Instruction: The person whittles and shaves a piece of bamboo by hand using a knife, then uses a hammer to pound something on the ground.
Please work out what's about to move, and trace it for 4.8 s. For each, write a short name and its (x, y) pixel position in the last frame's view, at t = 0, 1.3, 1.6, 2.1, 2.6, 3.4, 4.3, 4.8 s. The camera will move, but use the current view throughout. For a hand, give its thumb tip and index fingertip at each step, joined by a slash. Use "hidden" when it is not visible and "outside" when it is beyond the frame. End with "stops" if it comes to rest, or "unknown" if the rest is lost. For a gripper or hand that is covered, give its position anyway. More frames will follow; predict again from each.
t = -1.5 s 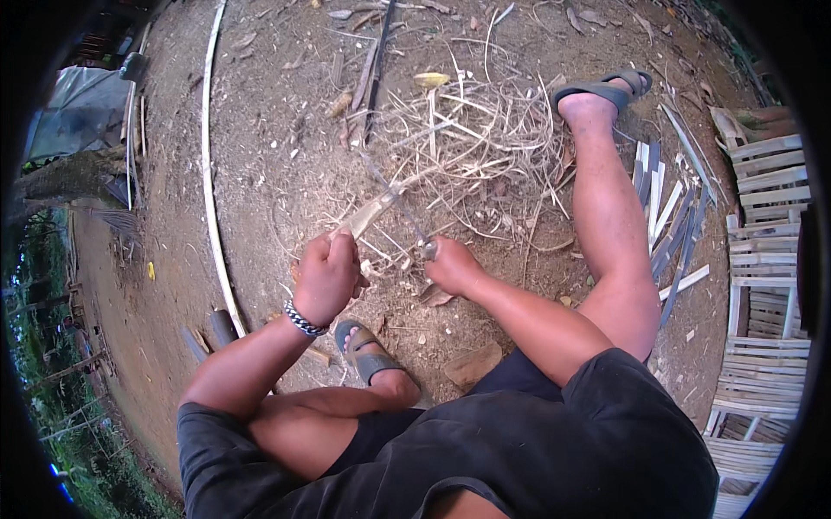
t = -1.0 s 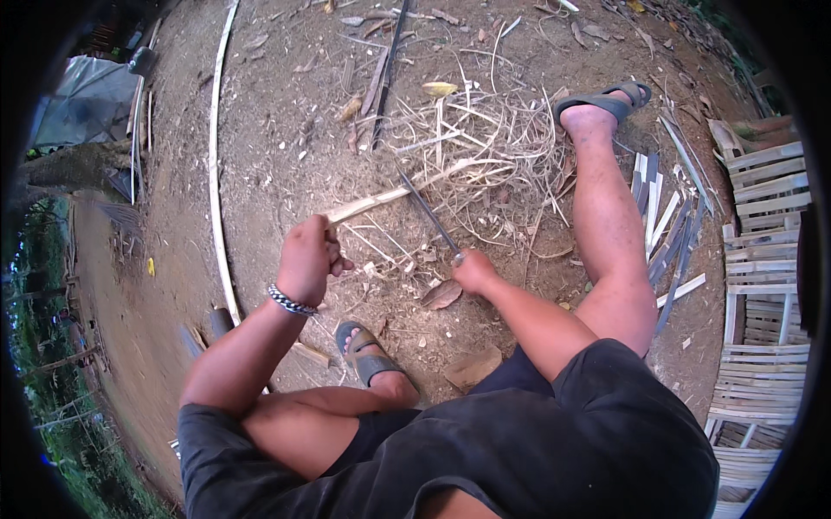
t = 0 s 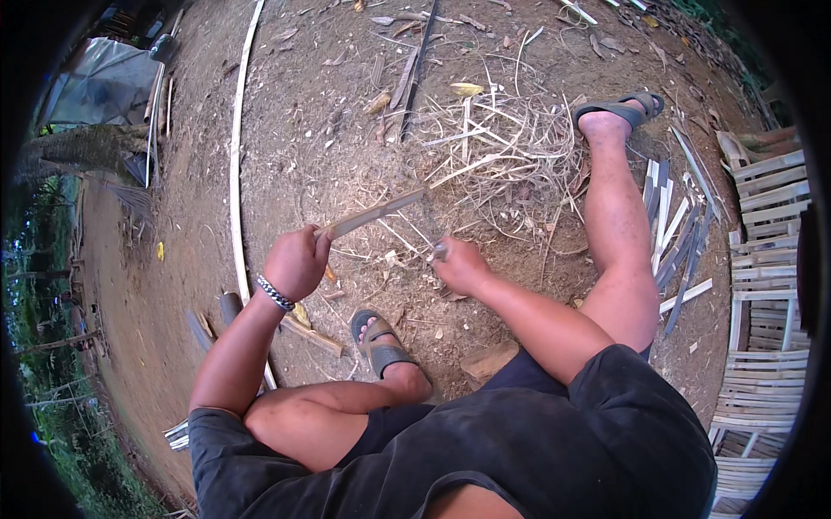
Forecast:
large knife with wooden handle: (415, 230) (439, 212) (416, 212) (364, 222) (413, 220) (428, 214) (381, 201) (409, 219)
left hand: (328, 234)/(315, 246) (335, 232)/(332, 212) (342, 237)/(333, 220) (356, 234)/(343, 220) (355, 225)/(342, 212) (347, 219)/(334, 210) (339, 233)/(324, 236) (341, 231)/(327, 237)
right hand: (436, 265)/(440, 253) (448, 259)/(450, 256) (432, 258)/(435, 249) (404, 275)/(405, 260) (433, 269)/(434, 255) (445, 267)/(446, 259) (409, 255)/(405, 242) (428, 261)/(426, 248)

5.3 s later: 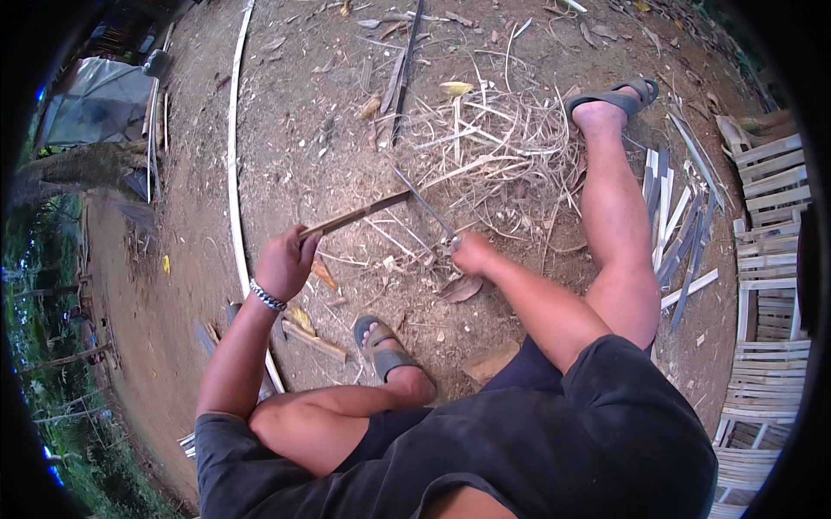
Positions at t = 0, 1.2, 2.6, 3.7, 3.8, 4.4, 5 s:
short bamboo strip: (357, 214) (365, 225) (359, 232) (359, 219) (361, 218) (362, 226) (355, 230)
large knife with wooden handle: (432, 213) (432, 214) (396, 230) (468, 159) (472, 157) (469, 172) (335, 234)
left hand: (319, 244)/(311, 246) (325, 259)/(315, 258) (323, 272)/(313, 271) (274, 233)/(277, 251) (275, 231)/(278, 248) (282, 265)/(271, 252) (321, 259)/(309, 261)
right hand: (454, 259)/(455, 253) (453, 258)/(451, 251) (437, 273)/(437, 260) (459, 201)/(467, 206) (460, 200)/(469, 206) (460, 192)/(465, 202) (383, 278)/(384, 263)

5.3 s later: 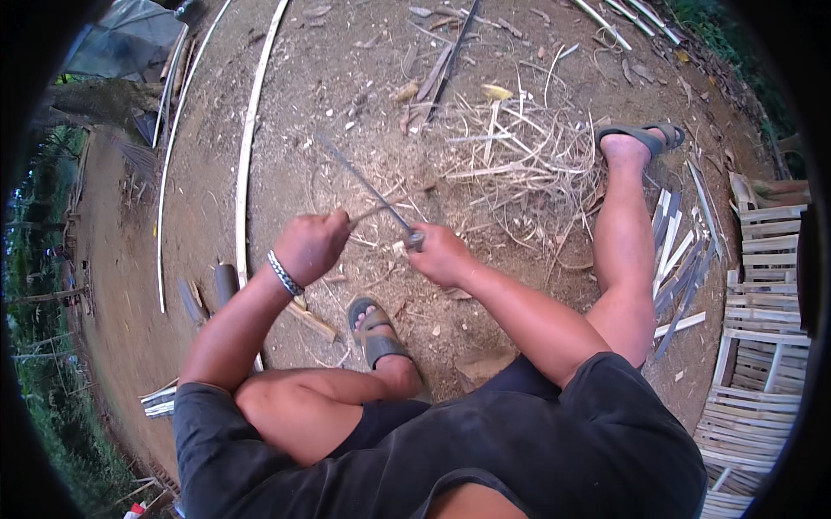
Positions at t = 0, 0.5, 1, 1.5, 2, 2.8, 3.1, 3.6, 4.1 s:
short bamboo strip: (379, 209) (384, 203) (390, 202) (385, 190) (384, 194) (374, 185) (382, 202) (416, 192) (474, 215)
large knife with wooden handle: (378, 199) (366, 207) (412, 224) (457, 201) (380, 218) (458, 203) (479, 177) (538, 166) (527, 141)
left hand: (351, 231)/(336, 234) (338, 229)/(323, 231) (344, 227)/(328, 229) (332, 207)/(321, 214) (335, 213)/(321, 222) (318, 201)/(306, 213) (289, 210)/(289, 227) (324, 190)/(324, 205) (473, 234)/(463, 219)
right hand: (413, 255)/(411, 240) (412, 262)/(410, 239) (435, 259)/(433, 244) (473, 248)/(478, 242) (417, 260)/(415, 248) (478, 250)/(482, 251) (465, 207)/(467, 217) (520, 197)/(522, 208) (471, 216)/(480, 217)

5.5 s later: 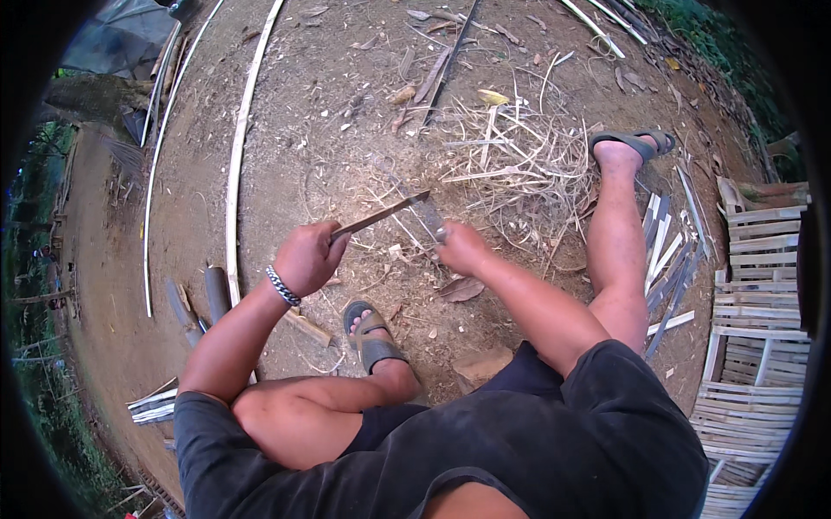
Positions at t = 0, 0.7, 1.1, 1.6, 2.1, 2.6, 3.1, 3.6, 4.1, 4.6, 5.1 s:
short bamboo strip: (382, 214) (381, 206) (388, 207) (382, 208) (374, 208) (378, 200) (382, 209) (379, 207) (382, 220) (402, 230) (400, 231)
large knife with wooden handle: (418, 214) (444, 213) (419, 210) (433, 208) (428, 218) (446, 202) (434, 205) (437, 222) (456, 212) (398, 224) (385, 237)
left hand: (346, 237)/(334, 243) (331, 243)/(329, 229) (341, 250)/(340, 240) (338, 250)/(338, 239) (336, 243)/(325, 242) (335, 231)/(322, 234) (344, 244)/(337, 249) (342, 238)/(339, 244) (337, 243)/(332, 245) (357, 249)/(346, 255) (356, 257)/(345, 266)
right hand: (443, 248)/(441, 238) (462, 258)/(465, 248) (451, 250)/(446, 237) (455, 250)/(453, 235) (446, 258)/(448, 246) (467, 251)/(469, 240) (459, 248)/(458, 237) (469, 264)/(466, 248) (477, 258)/(480, 254) (440, 270)/(440, 261) (433, 279)/(430, 265)

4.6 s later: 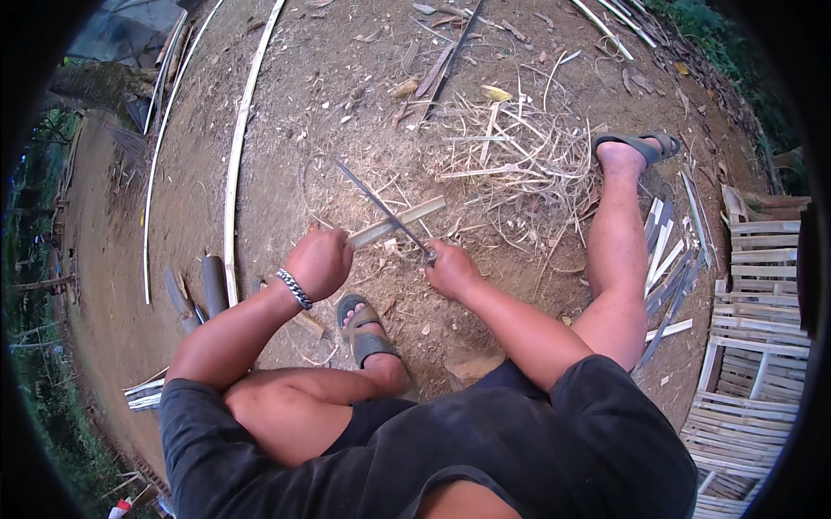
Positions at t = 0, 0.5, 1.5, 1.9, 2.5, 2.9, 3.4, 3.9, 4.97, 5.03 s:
short bamboo strip: (393, 223) (391, 225) (394, 223) (398, 221) (408, 225) (405, 224) (412, 226) (414, 229) (409, 223) (408, 223)
large knife with wooden handle: (391, 217) (378, 230) (401, 233) (461, 225) (445, 217) (455, 216) (424, 221) (451, 219) (440, 231) (449, 223)
left hand: (348, 241)/(337, 247) (346, 250)/(336, 258) (351, 244)/(340, 254) (353, 245)/(343, 255) (363, 257)/(354, 257) (353, 254)/(348, 251) (362, 266)/(364, 261) (358, 265)/(356, 262) (352, 262)/(346, 261) (356, 261)/(349, 261)
right hand: (432, 264)/(432, 255) (425, 273)/(422, 259) (452, 279)/(448, 263) (479, 271)/(482, 263) (465, 266)/(465, 250) (467, 266)/(469, 261) (458, 269)/(453, 259) (478, 271)/(473, 258) (460, 272)/(456, 258) (472, 263)/(470, 249)

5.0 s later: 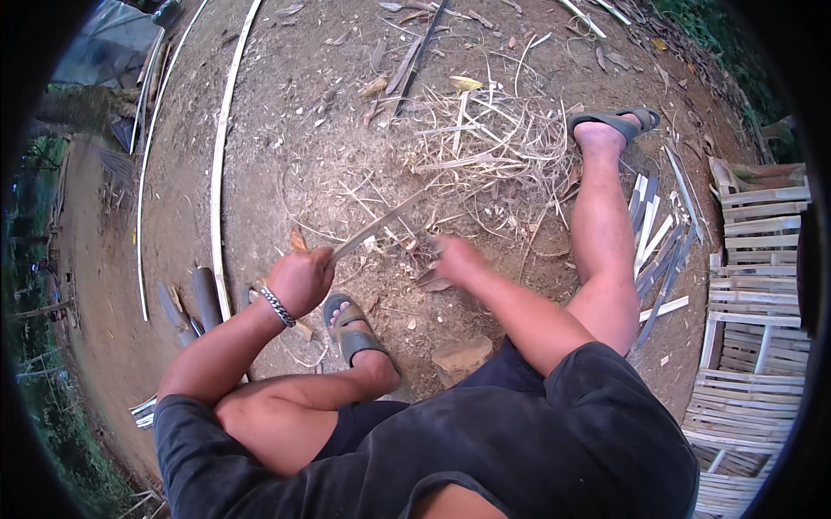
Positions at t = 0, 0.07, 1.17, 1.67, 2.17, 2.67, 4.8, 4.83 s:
short bamboo strip: (382, 222) (380, 221) (349, 159) (460, 211) (537, 216) (509, 215) (512, 223) (519, 224)
large knife with wooden handle: (415, 227) (424, 219) (434, 231) (442, 250) stops
left hand: (328, 265)/(323, 264) (332, 263)/(325, 263) (249, 230)/(252, 241) (312, 181)/(336, 203) (451, 56)/(443, 79) (419, 47)/(418, 70) (446, 49)/(456, 75) (446, 52)/(457, 74)
right hand: (440, 267)/(435, 253) (452, 257)/(449, 244) (458, 272)/(462, 250) (572, 227)/(581, 197) (581, 322)/(567, 283) (564, 370)/(545, 298) (543, 307)/(530, 311) (545, 307)/(533, 309)

